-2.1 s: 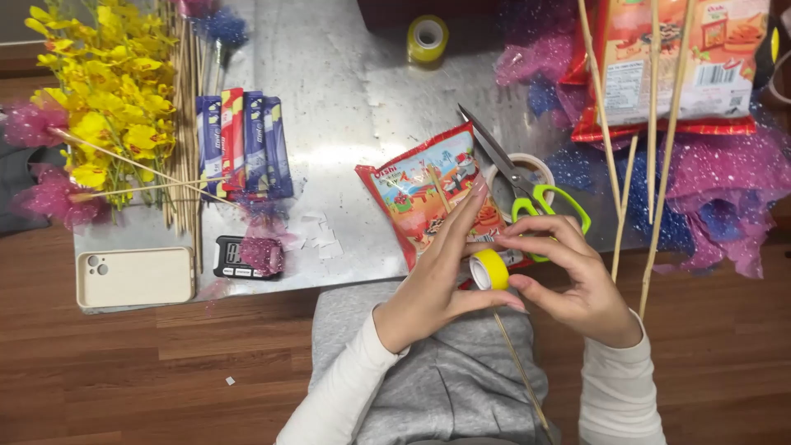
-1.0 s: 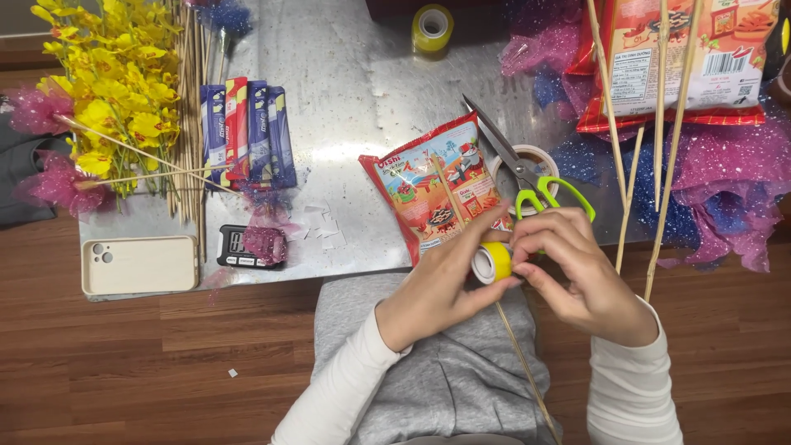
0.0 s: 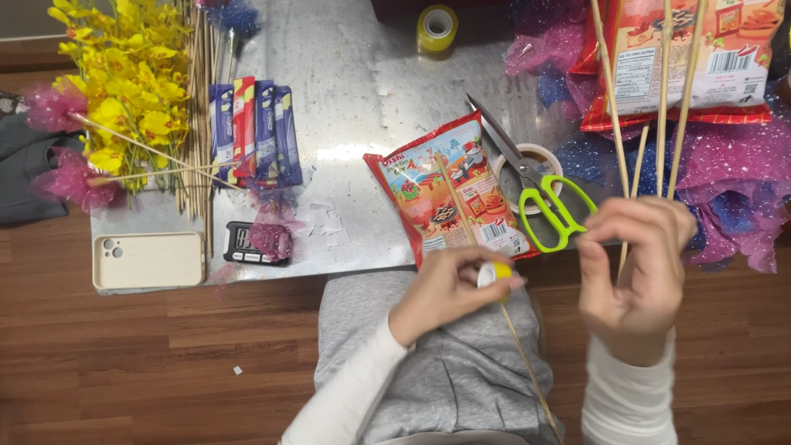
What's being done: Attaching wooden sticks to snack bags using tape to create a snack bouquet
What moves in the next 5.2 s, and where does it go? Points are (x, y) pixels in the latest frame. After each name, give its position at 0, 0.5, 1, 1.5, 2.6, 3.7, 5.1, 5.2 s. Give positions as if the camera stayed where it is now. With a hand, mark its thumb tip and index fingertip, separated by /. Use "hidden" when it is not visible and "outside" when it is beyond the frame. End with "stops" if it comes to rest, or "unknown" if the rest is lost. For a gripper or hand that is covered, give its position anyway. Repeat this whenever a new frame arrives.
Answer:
small yellow tape roll: (494, 274) (490, 268) (481, 269) (490, 283) (515, 284) (408, 267) (419, 283) (418, 284)
green-handled scissors: (528, 174) (528, 174) (528, 174) (528, 174) (528, 174) (537, 261) (548, 280) (548, 280)
left hand: (514, 287)/(509, 263) (510, 287)/(506, 254) (497, 275)/(492, 257) (508, 287)/(505, 242) (533, 288)/(530, 245) (425, 266)/(421, 226) (432, 283)/(433, 246) (432, 284)/(433, 246)
right hand: (576, 234)/(583, 234) (509, 255)/(519, 216) (520, 252)/(550, 241) (508, 232)/(527, 218) (560, 222)/(574, 193) (567, 307)/(544, 262) (592, 321)/(566, 284) (593, 320)/(567, 283)

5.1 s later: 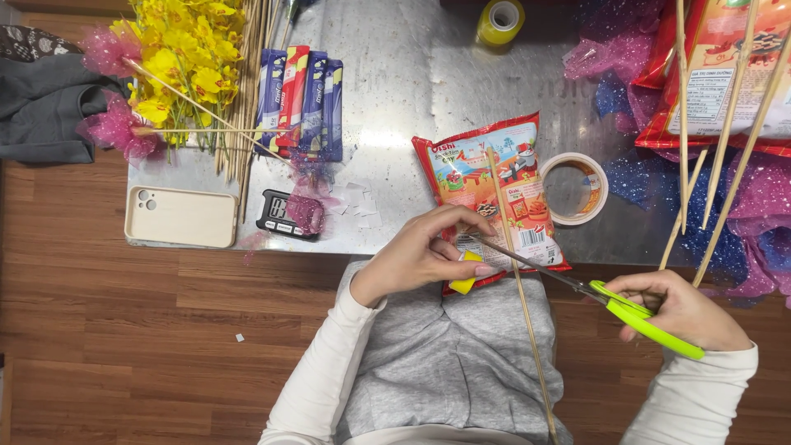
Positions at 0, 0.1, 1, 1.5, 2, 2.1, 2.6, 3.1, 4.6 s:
small yellow tape roll: (466, 272) (466, 272) (467, 274) (469, 275) (476, 275) (478, 277) (482, 282) (523, 275) (464, 240)
green-handled scissors: (583, 288) (583, 288) (579, 291) (581, 293) (588, 265) (586, 269) (598, 291) (591, 205) (584, 179)
left hand: (481, 274)/(486, 237) (481, 274)/(487, 237) (484, 278)/(490, 237) (487, 279)/(492, 241) (496, 285)/(498, 190) (499, 285)/(499, 187) (501, 293)/(510, 188) (546, 283)/(538, 180) (484, 244)/(486, 189)
right hand: (623, 336)/(600, 295) (625, 335)/(602, 294) (626, 346)/(597, 294) (624, 343)/(595, 300) (617, 310)/(601, 277) (615, 314)/(600, 280) (635, 341)/(610, 296) (586, 246)/(608, 236) (547, 217)/(554, 213)

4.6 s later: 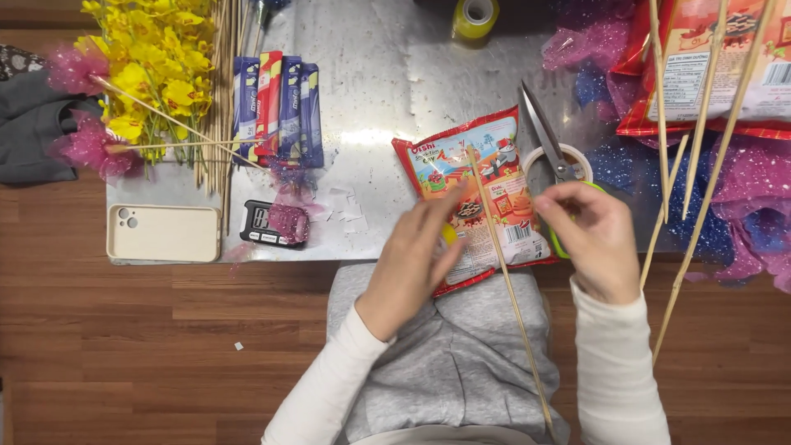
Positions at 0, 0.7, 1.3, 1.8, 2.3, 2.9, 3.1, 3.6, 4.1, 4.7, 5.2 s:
left hand: (468, 238)/(466, 182) (503, 227)/(491, 157) (504, 224)/(481, 141) (500, 226)/(476, 138) (500, 227)/(475, 139) (498, 227)/(472, 137) (493, 225)/(476, 140) (488, 226)/(468, 137) (489, 228)/(465, 140) stops
right hand: (530, 207)/(536, 202) (508, 205)/(506, 200) (506, 203)/(503, 197) (503, 202)/(505, 197) (504, 201)/(505, 195) (493, 206)/(500, 200) (482, 201)/(506, 192) (478, 199)/(506, 187) (483, 218)/(506, 196) (497, 209)/(504, 201) (489, 206)/(511, 195)

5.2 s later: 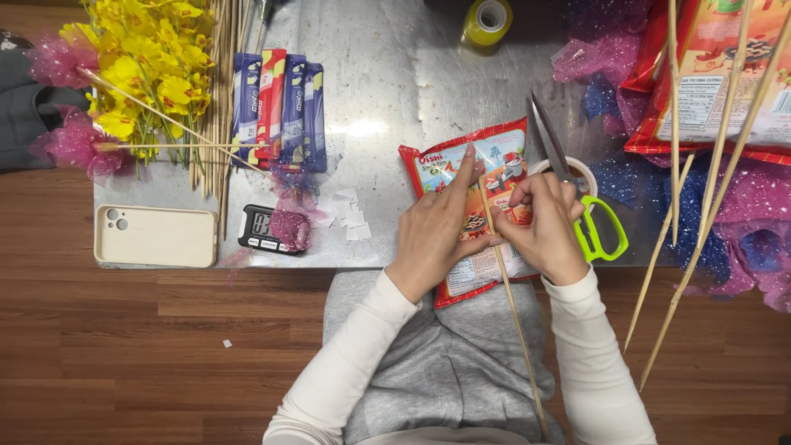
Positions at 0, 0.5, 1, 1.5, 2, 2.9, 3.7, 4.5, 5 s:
small yellow tape roll: hidden hidden hidden hidden (472, 240) (501, 241) (495, 254) (492, 248) (498, 256)
left hand: (496, 238)/(469, 147) (498, 239)/(470, 147) (489, 239)/(472, 144) (486, 241)/(471, 145) (511, 255)/(451, 188) (493, 256)/(496, 190) (502, 275)/(517, 228) (504, 271)/(508, 218) (512, 270)/(517, 236)
right hand: (491, 214)/(515, 205) (489, 203)/(517, 199) (489, 232)/(480, 209) (484, 239)/(477, 213) (478, 259)/(489, 236) (508, 260)/(524, 228) (514, 256)/(513, 250) (511, 254)/(514, 247) (521, 248)/(523, 246)

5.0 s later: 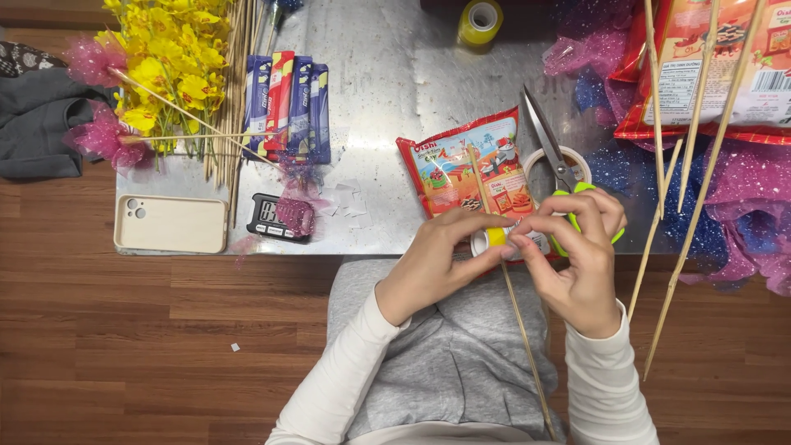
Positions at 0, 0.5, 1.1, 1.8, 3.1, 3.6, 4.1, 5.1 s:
small yellow tape roll: (489, 242) (486, 245) (487, 261) (521, 273) (451, 248) (462, 264) (464, 266) (514, 259)
green-handled scissors: (562, 172) (562, 172) (562, 172) (562, 172) (573, 260) (574, 282) (574, 282) (565, 183)
left hand: (503, 255)/(508, 223) (501, 257)/(502, 230) (508, 263)/(509, 232) (545, 276)/(549, 242) (469, 249)/(472, 214) (478, 265)/(490, 232) (483, 269)/(493, 237) (531, 276)/(511, 159)
right hand: (511, 234)/(513, 232) (517, 225)/(523, 224) (510, 216)/(517, 214) (552, 225)/(549, 217) (602, 316)/(580, 266) (612, 322)/(585, 288) (612, 320)/(588, 289) (559, 220)/(588, 210)

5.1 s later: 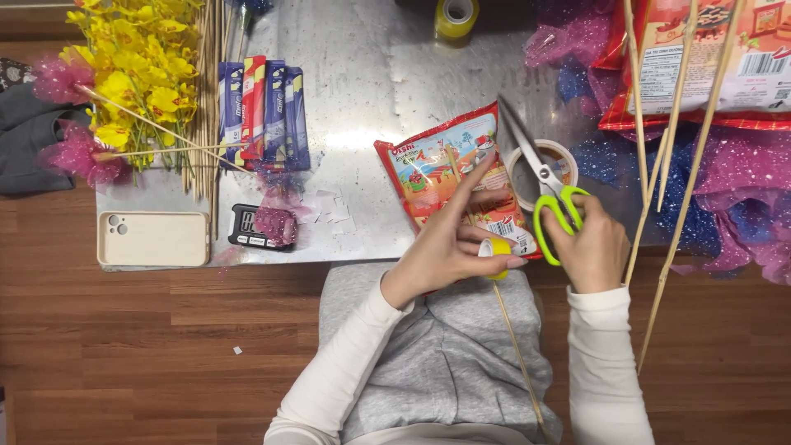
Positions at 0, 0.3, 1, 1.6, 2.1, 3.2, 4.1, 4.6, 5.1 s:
small yellow tape roll: (494, 257) (493, 267) (469, 270) hidden hidden hidden hidden hidden hidden
green-handled scissors: (545, 177) (537, 166) (498, 155) stops
left hand: (512, 273)/(489, 154) (513, 288)/(502, 171) (500, 288)/(492, 192) (424, 203)/(437, 151) (478, 230)/(449, 147) (476, 229)/(449, 138) (473, 223)/(455, 130) (472, 231)/(449, 142) (476, 233)/(451, 143)
right hand: (547, 212)/(577, 201) (545, 207)/(572, 191) (494, 210)/(495, 212) (499, 209)/(495, 208) (490, 204)/(495, 200) (484, 205)/(491, 200) (462, 199)/(486, 180) (464, 215)/(486, 184) (461, 204)/(482, 183)

